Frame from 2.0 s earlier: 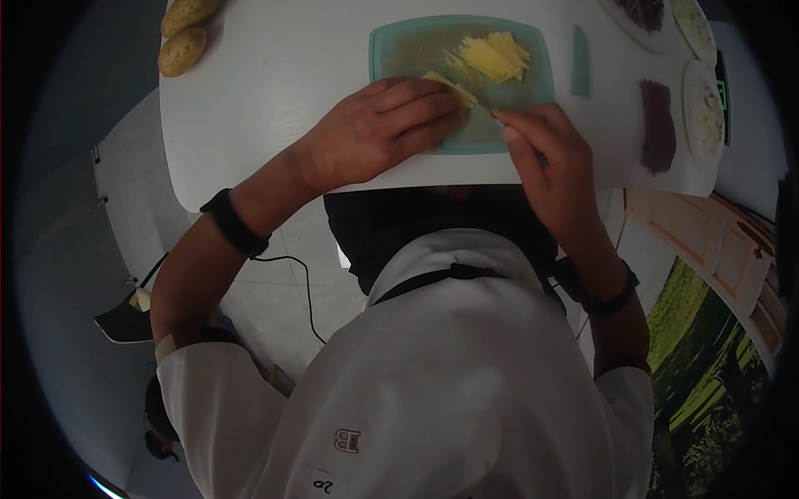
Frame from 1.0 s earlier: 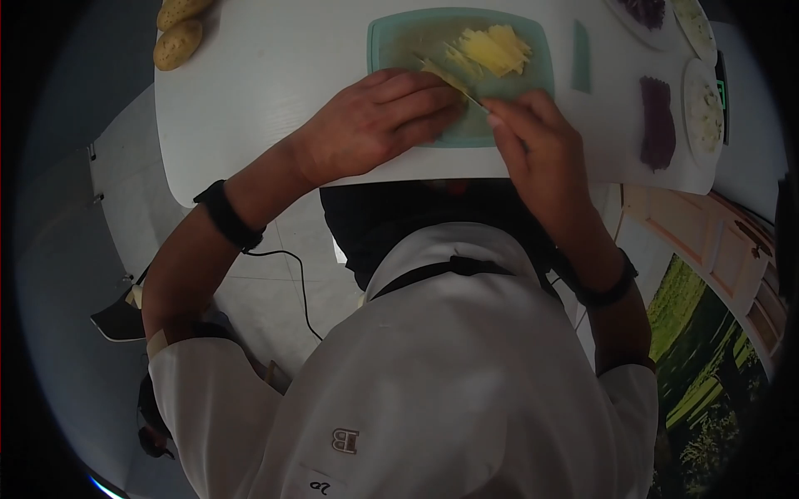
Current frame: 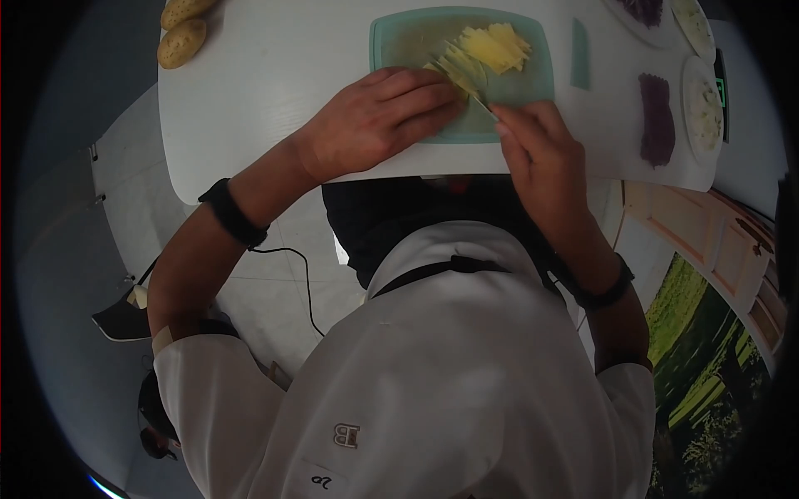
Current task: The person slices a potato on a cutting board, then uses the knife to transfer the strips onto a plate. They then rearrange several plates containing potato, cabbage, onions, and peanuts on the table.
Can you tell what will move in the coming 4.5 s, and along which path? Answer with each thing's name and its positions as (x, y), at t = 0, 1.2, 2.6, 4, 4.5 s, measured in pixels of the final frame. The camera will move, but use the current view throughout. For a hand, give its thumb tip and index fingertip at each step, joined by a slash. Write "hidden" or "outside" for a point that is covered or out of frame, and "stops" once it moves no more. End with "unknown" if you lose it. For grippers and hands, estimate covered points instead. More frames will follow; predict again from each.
small knife with teal handle: (483, 106) (483, 101) (483, 107) (496, 75) (504, 85)
stack of potato slices: hidden (447, 85) (445, 85) (477, 90) (477, 90)
right hand: (495, 130)/(494, 108) (508, 123)/(497, 106) (501, 129)/(496, 109) (511, 106)/(518, 81) (516, 115)/(525, 91)

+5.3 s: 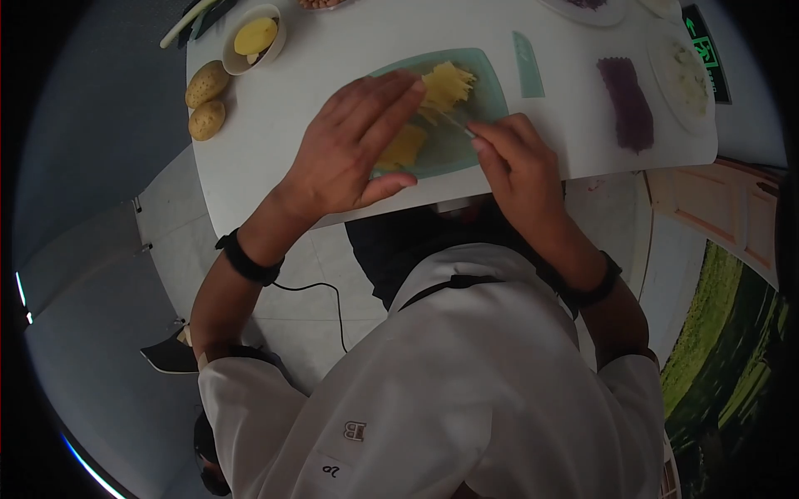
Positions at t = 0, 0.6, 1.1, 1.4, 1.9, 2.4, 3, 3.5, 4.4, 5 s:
small knife with teal handle: (458, 125) (441, 132) (437, 135) (439, 133) (433, 136) (431, 137) (426, 137) (428, 140) (430, 140) (434, 137)
left hand: (421, 183)/(422, 90) (373, 176)/(365, 151) (386, 162)/(380, 141) (399, 170)/(383, 138) (392, 164)/(390, 145) (382, 171)/(398, 150) (387, 168)/(405, 148) stops
right hand: (475, 145)/(472, 127) (462, 152)/(459, 135) (456, 153)/(453, 136) (463, 152)/(456, 134) (453, 153)/(448, 137) (452, 153)/(448, 137) (453, 160)/(445, 141) (460, 162)/(445, 144) (457, 163)/(446, 142) (455, 156)/(448, 139)

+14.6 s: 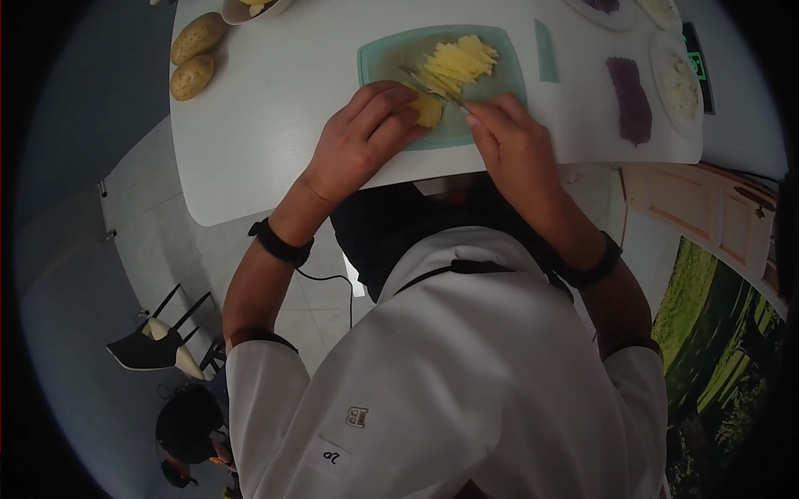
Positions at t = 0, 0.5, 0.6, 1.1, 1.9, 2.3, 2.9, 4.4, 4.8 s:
left hand: (414, 131)/(415, 113) (407, 134)/(406, 112) (397, 131)/(399, 112) (387, 128)/(389, 114) (399, 129)/(404, 117) (395, 137)/(416, 115) (398, 133)/(420, 114) (401, 132)/(421, 115) (406, 133)/(418, 117)
right hand: (468, 121)/(469, 109) (467, 121)/(468, 110) (468, 121)/(468, 110) (469, 120)/(467, 108) (468, 121)/(467, 108) (463, 126)/(462, 111) (473, 115)/(469, 99) (464, 120)/(465, 107) (487, 107)/(483, 96)

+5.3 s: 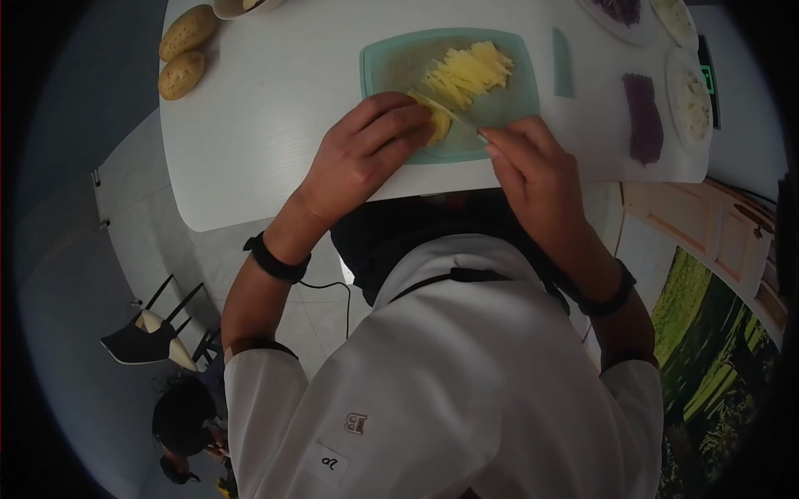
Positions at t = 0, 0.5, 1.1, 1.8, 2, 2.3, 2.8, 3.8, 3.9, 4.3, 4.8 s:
small knife with teal handle: (466, 124) (467, 130) (456, 111) (468, 110) (468, 117) (465, 127) (453, 124) (465, 107) (467, 105) (473, 105) (476, 104)
right hand: (487, 151)/(484, 133) (487, 160)/(485, 138) (473, 135)/(475, 120) (489, 133)/(486, 117) (489, 141)/(486, 123) (483, 155)/(481, 134) (470, 148)/(472, 132) (489, 127)/(484, 113) (492, 126)/(486, 112) (488, 131)/(494, 110) (491, 140)/(500, 113)

